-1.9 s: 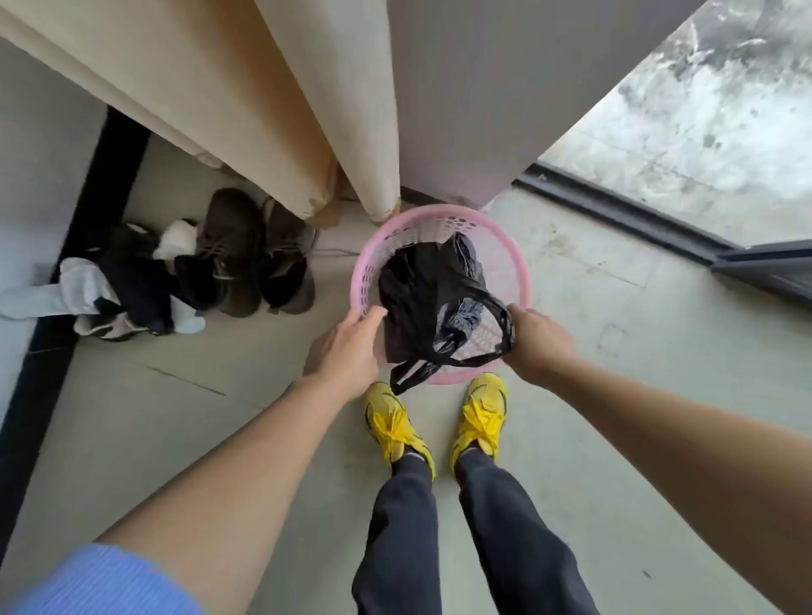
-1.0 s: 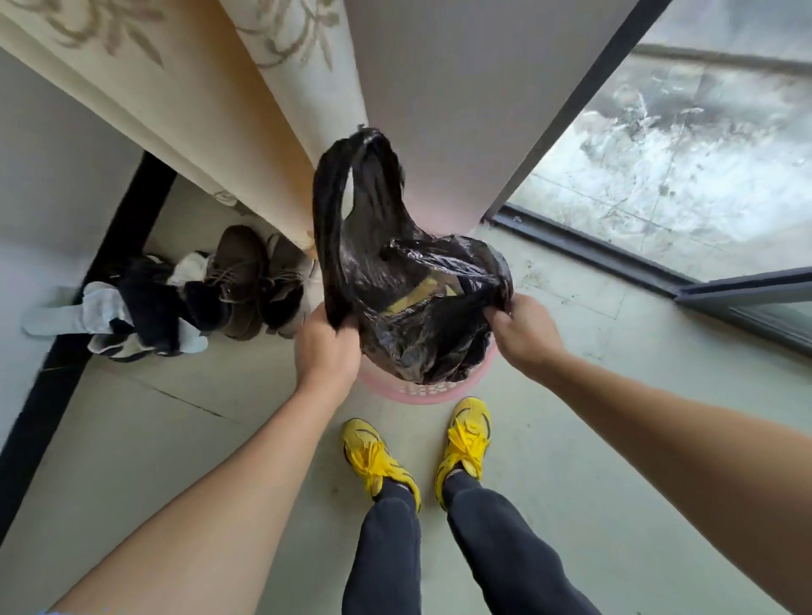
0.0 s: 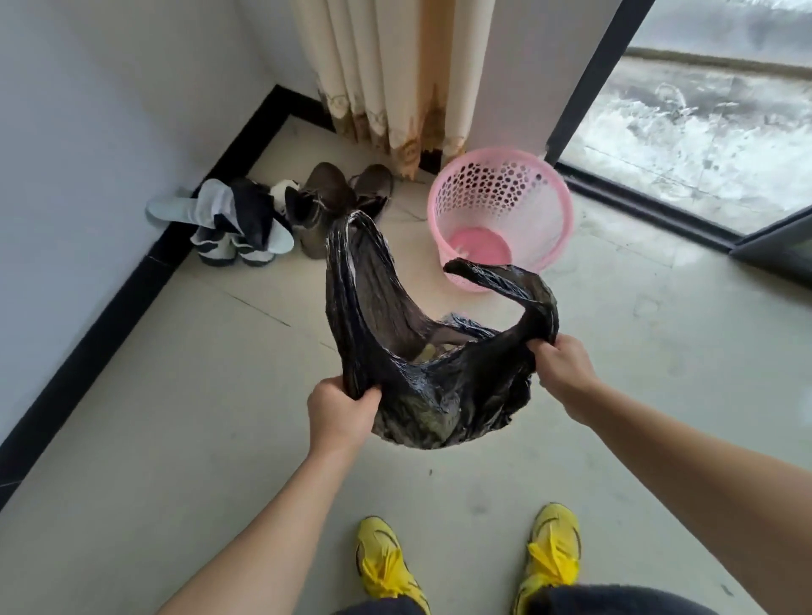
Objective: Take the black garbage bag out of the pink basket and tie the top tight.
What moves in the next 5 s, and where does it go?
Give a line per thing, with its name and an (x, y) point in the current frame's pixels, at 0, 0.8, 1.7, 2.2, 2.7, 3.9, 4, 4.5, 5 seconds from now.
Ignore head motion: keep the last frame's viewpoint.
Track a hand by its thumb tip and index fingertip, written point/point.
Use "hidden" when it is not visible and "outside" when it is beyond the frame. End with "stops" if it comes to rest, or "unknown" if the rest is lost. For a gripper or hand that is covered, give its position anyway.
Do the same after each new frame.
black garbage bag: (438, 374) (437, 363) (446, 382) (454, 393) (449, 388) (451, 389) (452, 392) (450, 383) (443, 381)
left hand: (374, 388)/(367, 406) (392, 318)/(393, 313) (420, 323)/(422, 334) (440, 347)/(445, 335) (437, 350)/(439, 349) (435, 347)/(433, 352) (441, 342)/(442, 345) (419, 341)/(423, 327) (378, 333)/(382, 329)
right hand: (534, 344)/(532, 358) (482, 298)/(476, 298) (470, 317)/(466, 325) (458, 342)/(452, 336) (480, 305)/(466, 312) (465, 316)/(466, 330) (467, 316)/(468, 331) (477, 309)/(460, 313) (522, 316)/(511, 312)

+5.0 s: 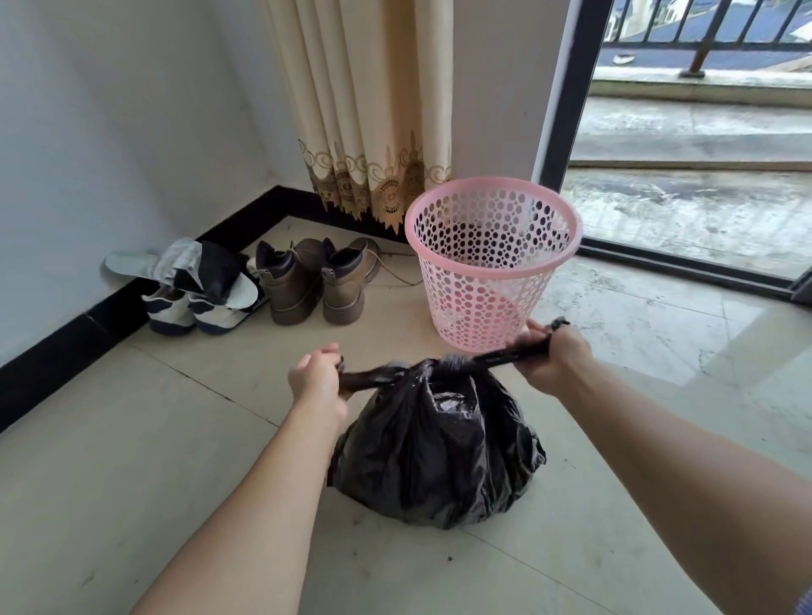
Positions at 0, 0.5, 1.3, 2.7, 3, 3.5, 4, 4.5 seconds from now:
black garbage bag: (438, 441) (436, 460) (427, 413) (410, 463) (405, 473) (427, 467) (411, 472) (406, 455)
left hand: (338, 362)/(341, 350) (420, 417)/(386, 434) (399, 392)/(377, 417) (355, 364)/(351, 359) (360, 339)/(362, 346) (422, 410)/(418, 408) (401, 405)/(402, 404) (404, 398)/(402, 393)
right hand: (545, 334)/(527, 324) (507, 313)/(477, 343) (464, 318)/(446, 328) (440, 369)/(431, 381) (435, 385)/(432, 384) (429, 342)/(428, 361) (424, 359)/(429, 382) (448, 374)/(447, 357)

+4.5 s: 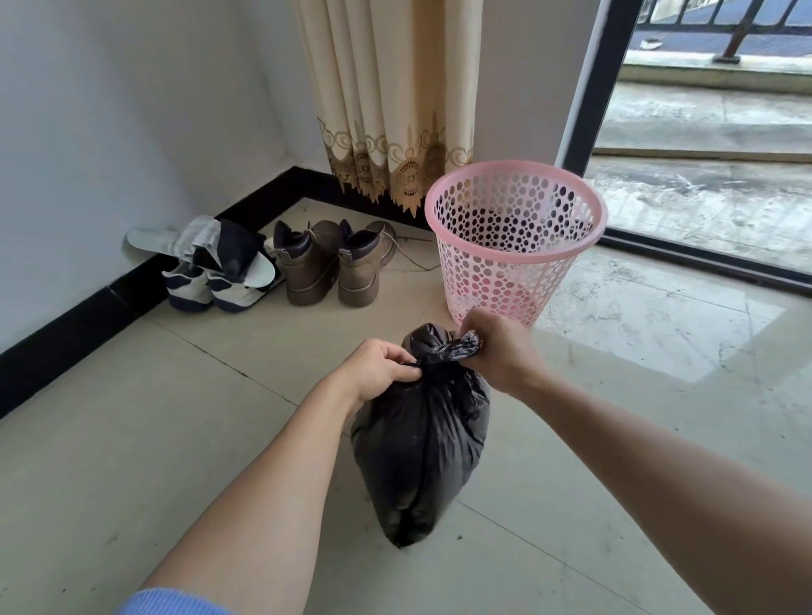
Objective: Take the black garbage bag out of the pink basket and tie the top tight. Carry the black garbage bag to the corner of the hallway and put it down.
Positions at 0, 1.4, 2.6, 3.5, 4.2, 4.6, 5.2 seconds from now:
black garbage bag: (421, 434) (445, 458) (452, 452) (438, 429) outside hidden hidden
left hand: (421, 378)/(419, 373) (402, 381)/(411, 373) (436, 381)/(427, 379) (370, 432)/(369, 425) (405, 181)/(446, 165) unknown
right hand: (465, 356)/(465, 340) (467, 359)/(456, 368) (498, 335)/(485, 340) (502, 368)/(491, 370) unknown

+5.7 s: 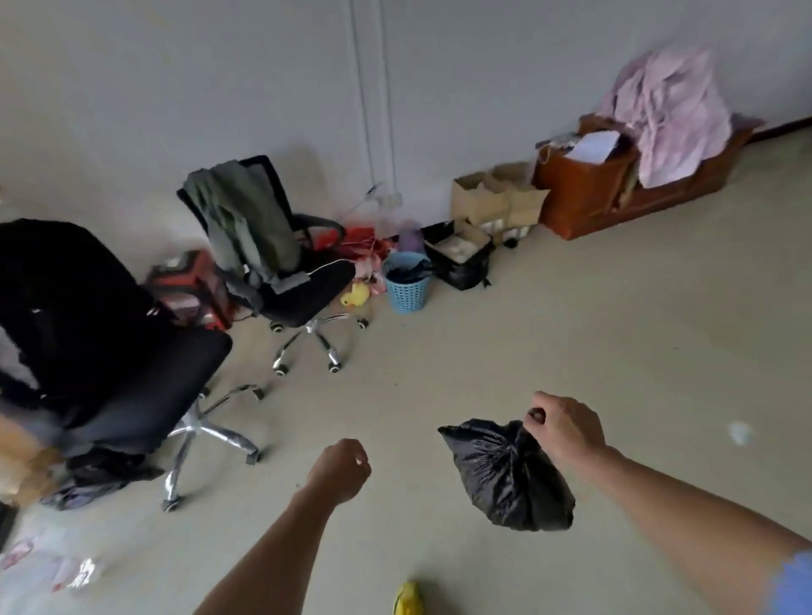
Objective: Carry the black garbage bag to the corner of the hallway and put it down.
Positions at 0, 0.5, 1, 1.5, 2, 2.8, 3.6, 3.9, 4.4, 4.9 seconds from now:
black garbage bag: (510, 474) (595, 314) (693, 238) (761, 169) outside outside outside outside outside outside
left hand: (365, 467)/(368, 467) (502, 276)/(506, 278) (612, 197)/(614, 199) (699, 137)/(698, 140) (780, 110)/(782, 109) outside outside outside outside outside
right hand: (530, 417)/(545, 423) (652, 271)/(654, 269) (738, 200)/(742, 198) outside outside outside outside outside outside outside

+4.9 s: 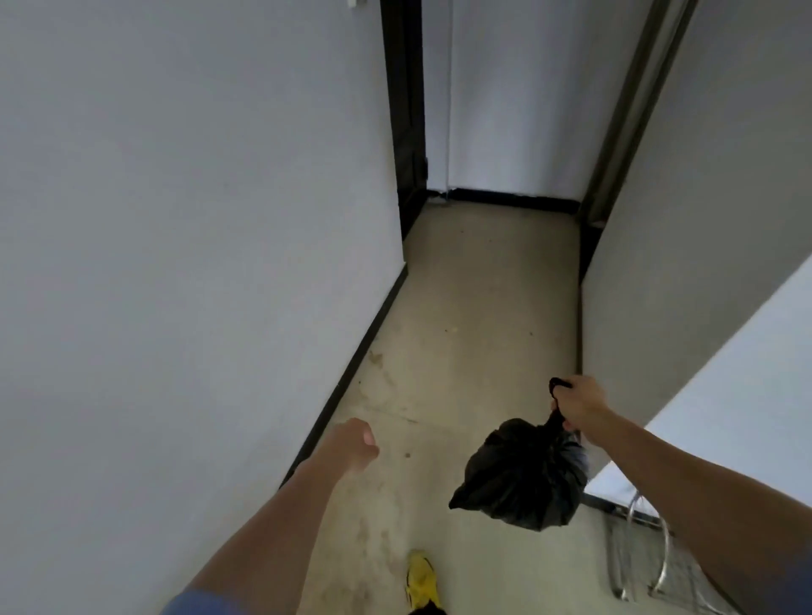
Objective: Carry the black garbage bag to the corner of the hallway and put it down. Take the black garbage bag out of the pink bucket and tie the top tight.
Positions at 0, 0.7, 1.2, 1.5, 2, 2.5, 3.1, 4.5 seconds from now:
black garbage bag: (525, 474) (479, 261) (457, 207) (439, 206) (419, 239) (415, 245) (421, 196) hidden
left hand: (374, 447)/(373, 447) (410, 237)/(408, 242) (407, 203)/(407, 207) (407, 201)/(408, 205) (401, 236)/(401, 239) (401, 248)/(402, 250) (412, 200)/(414, 202) (433, 435)/(436, 447)
right hand: (560, 394)/(551, 400) (493, 226)/(489, 229) (468, 185)/(467, 190) (453, 196)/(451, 198) (428, 228)/(426, 231) (424, 240)/(423, 241) (437, 195)/(437, 200) (315, 378)/(307, 389)

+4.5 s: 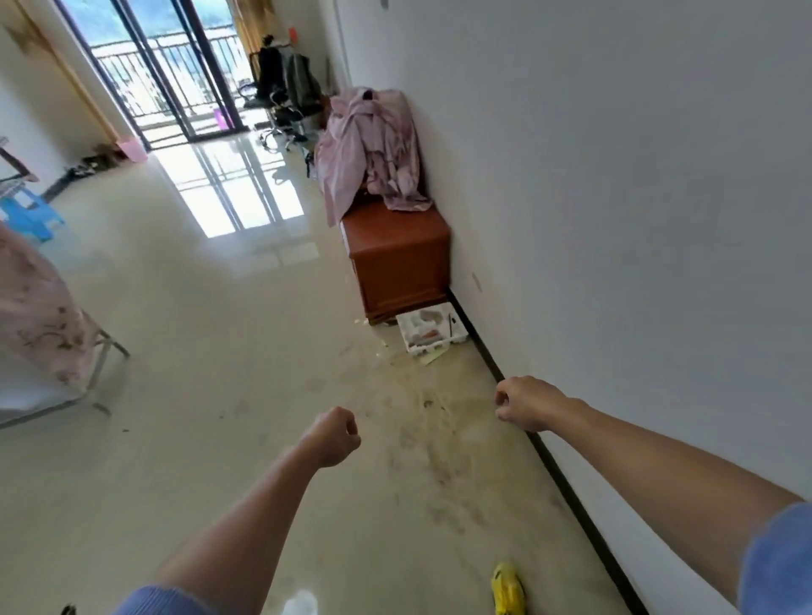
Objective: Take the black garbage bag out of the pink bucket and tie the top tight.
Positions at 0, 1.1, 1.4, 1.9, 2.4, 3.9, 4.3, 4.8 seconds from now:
left hand: (357, 436)/(353, 438) (73, 331)/(76, 337) outside outside outside outside outside outside
right hand: (497, 410)/(499, 406) (156, 275)/(160, 277) (62, 280)/(64, 283) outside outside outside outside outside

